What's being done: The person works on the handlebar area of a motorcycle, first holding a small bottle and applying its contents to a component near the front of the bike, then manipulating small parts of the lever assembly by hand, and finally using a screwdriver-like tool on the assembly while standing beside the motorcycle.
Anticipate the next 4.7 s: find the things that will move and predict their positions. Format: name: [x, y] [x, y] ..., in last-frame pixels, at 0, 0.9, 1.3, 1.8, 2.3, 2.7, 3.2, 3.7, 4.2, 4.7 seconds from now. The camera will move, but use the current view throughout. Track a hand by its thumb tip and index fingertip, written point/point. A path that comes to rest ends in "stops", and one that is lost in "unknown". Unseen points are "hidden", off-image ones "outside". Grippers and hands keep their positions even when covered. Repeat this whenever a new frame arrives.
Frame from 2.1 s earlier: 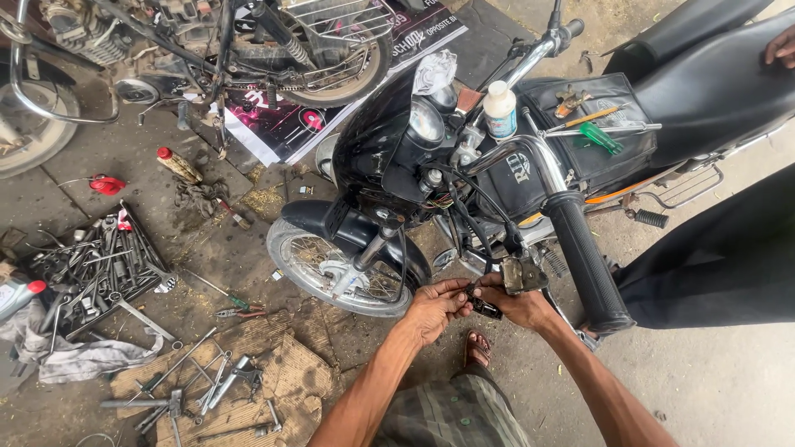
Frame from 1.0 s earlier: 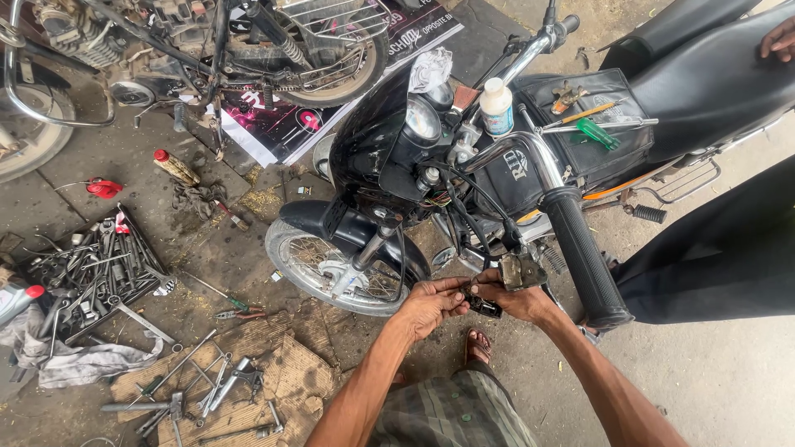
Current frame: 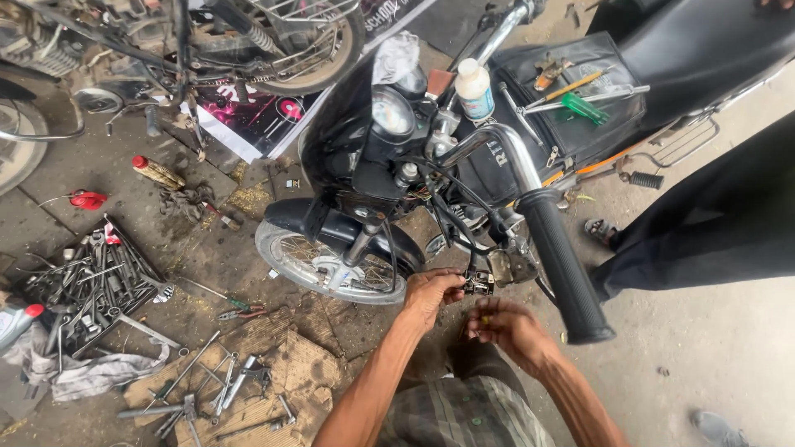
left hand: [459, 279]/[458, 273] [475, 284]/[475, 277] [476, 279]/[476, 272] [474, 276]/[475, 271] [474, 272]/[474, 273] [475, 270]/[476, 272] [477, 271]/[477, 269] [480, 267]/[478, 267] [478, 267]/[478, 267] [479, 274]/[478, 276]
right hand: [490, 315]/[480, 304] [455, 296]/[458, 302] [461, 298]/[464, 296] [473, 289]/[483, 289] [472, 286]/[485, 281] [495, 306]/[493, 313] [592, 165]/[597, 155] [447, 94]/[442, 89] [494, 86]/[500, 62] [483, 308]/[493, 298]

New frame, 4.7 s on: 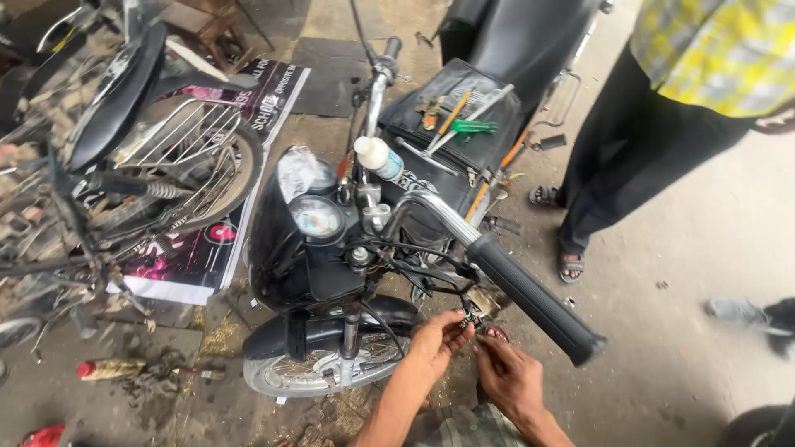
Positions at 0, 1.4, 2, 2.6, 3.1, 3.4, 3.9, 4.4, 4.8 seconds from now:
small yellow switch button: hidden hidden [478, 348] [470, 336] [466, 328] stops
right hand: [478, 349]/[481, 334] [500, 362]/[491, 346] [490, 353]/[477, 341] [476, 341]/[472, 331] [473, 338]/[475, 324] [469, 337]/[474, 324] stops

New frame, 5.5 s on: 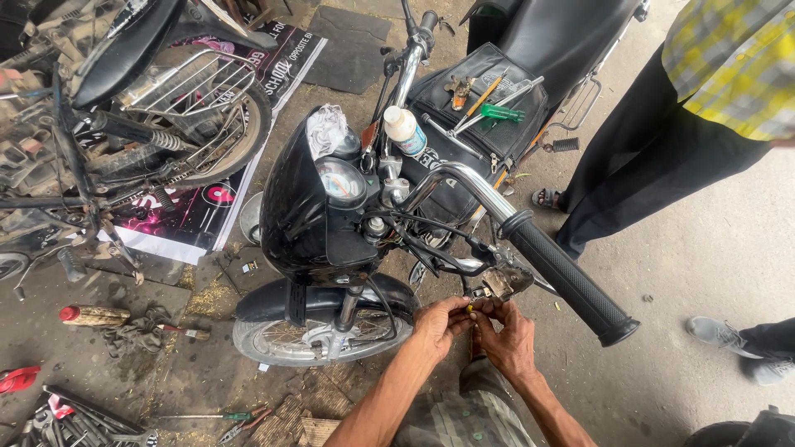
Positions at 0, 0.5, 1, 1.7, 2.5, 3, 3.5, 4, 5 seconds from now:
black handlebar switch housing: [479, 298] [478, 298] [473, 307] [459, 315] [471, 322] stops
small yellow switch button: [470, 308] [469, 317] [464, 313] [456, 321] [468, 324] [464, 322] [468, 325] hidden hidden
left hand: [464, 299]/[466, 300] [464, 298]/[465, 300] [457, 301]/[461, 301] [468, 336]/[452, 313] [477, 328]/[458, 324] [475, 328]/[458, 325] [481, 333]/[463, 334] stops
right hand: [475, 314]/[488, 307] [473, 316]/[485, 309] [490, 307]/[476, 294] [466, 308]/[455, 300] [478, 313]/[463, 304] [479, 320]/[469, 309] [482, 324]/[471, 312] [486, 323]/[475, 313] [484, 319]/[475, 306]

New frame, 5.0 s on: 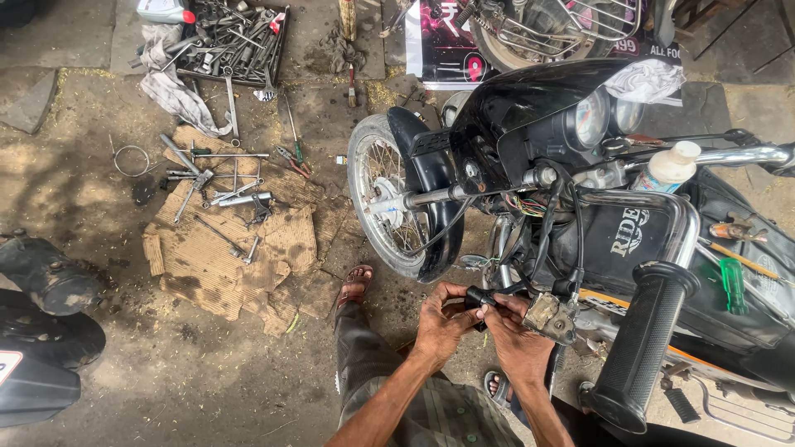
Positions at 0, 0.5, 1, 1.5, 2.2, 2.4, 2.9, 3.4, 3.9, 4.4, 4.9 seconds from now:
black handlebar switch housing: [479, 303] [479, 305] [483, 316] [500, 318] [499, 327] [506, 324] [502, 326] [499, 325] [503, 325] [536, 344] [545, 350]
clutch lever with metal bracket: [550, 318] [550, 318] [550, 318] [550, 318] [545, 327] [552, 323] [553, 322] [544, 323] [547, 326] [602, 341] [602, 343]
chrome handlebar with black grips: [609, 183] [609, 183] [609, 183] [609, 183] [609, 183] [609, 183] [609, 183] [609, 183] [609, 183] [630, 202] [640, 208]
left hand: [484, 310]/[470, 296] [483, 314]/[473, 301] [479, 306]/[477, 300] [480, 293]/[486, 308] [487, 312]/[477, 306] [497, 309]/[494, 309] [492, 310]/[500, 311] [495, 309]/[499, 302] [500, 315]/[507, 311] [512, 332]/[524, 327] [518, 332]/[538, 328]
right hand: [490, 310]/[499, 298] [490, 312]/[501, 300] [489, 316]/[493, 300] [487, 325]/[490, 321] [485, 336]/[488, 344] [495, 327]/[496, 333] [495, 327]/[502, 330] [500, 329]/[507, 341] [501, 331]/[500, 341] [532, 344]/[543, 334] [533, 347]/[541, 342]

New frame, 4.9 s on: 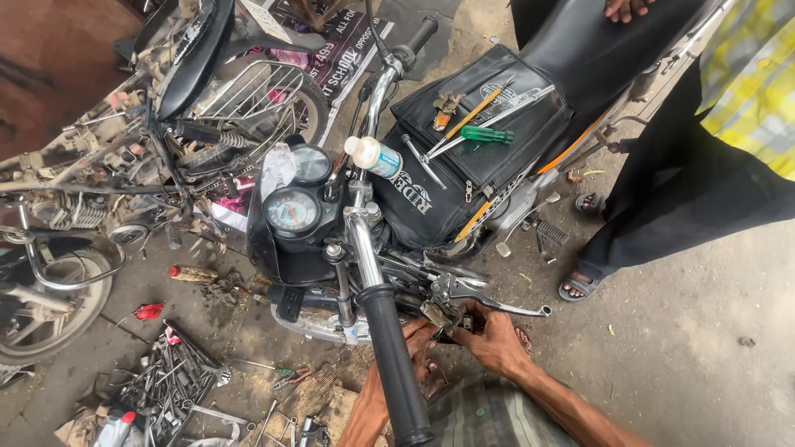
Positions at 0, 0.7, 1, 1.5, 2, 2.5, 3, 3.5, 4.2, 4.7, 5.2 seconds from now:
black handlebar switch housing: [458, 328] [457, 333] [457, 329] [459, 328] [459, 329] [461, 325] [459, 327] [459, 328] [464, 327] [450, 328] [437, 344]
left hand: [429, 350]/[433, 330] [435, 340]/[430, 329] [434, 337]/[432, 331] [432, 337]/[432, 324] [438, 334]/[433, 322] [437, 335]/[434, 328] [438, 341]/[429, 324] [437, 335]/[436, 328] [438, 338]/[433, 327] [419, 340]/[422, 325] [400, 351]/[409, 336]
right hand: [453, 335]/[457, 320] [454, 338]/[456, 320] [449, 335]/[453, 317] [449, 336]/[454, 321] [450, 339]/[461, 320] [454, 336]/[466, 319] [451, 339]/[460, 319] [450, 337]/[460, 319] [451, 341]/[463, 320] [453, 348]/[462, 322] [501, 123]/[484, 124]

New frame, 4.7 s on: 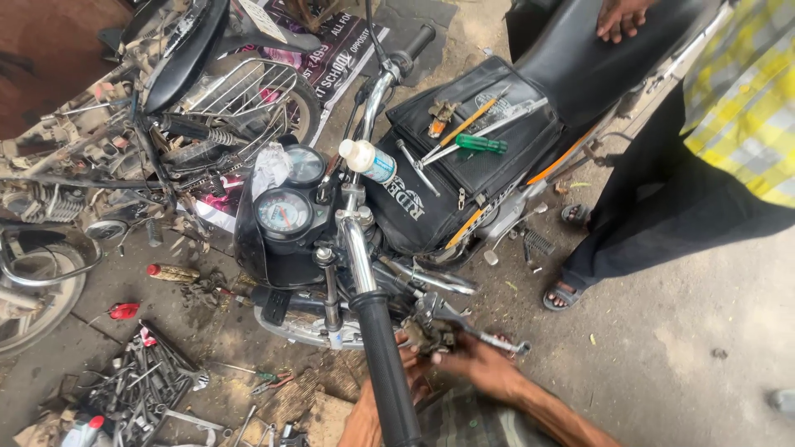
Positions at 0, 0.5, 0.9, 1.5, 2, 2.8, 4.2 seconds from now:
black handlebar switch housing: [437, 340] [423, 356] [423, 357] [429, 352] [431, 351] [431, 355] [431, 361]
thin yellow-handled paintbrush: [468, 122] [468, 122] [449, 137] [463, 112] [529, 364] [504, 380] [457, 366]
left hand: [405, 352]/[409, 336] [386, 362]/[396, 346] [386, 369]/[392, 360] [401, 355]/[404, 354] [401, 352]/[400, 352] [406, 356]/[408, 354] [412, 368]/[410, 368]
right hand: [440, 361]/[450, 335] [495, 138]/[478, 138] [476, 121]/[470, 122] [512, 110]/[490, 102] [483, 374]/[493, 357] [462, 377]/[464, 366] [447, 374]/[454, 358]

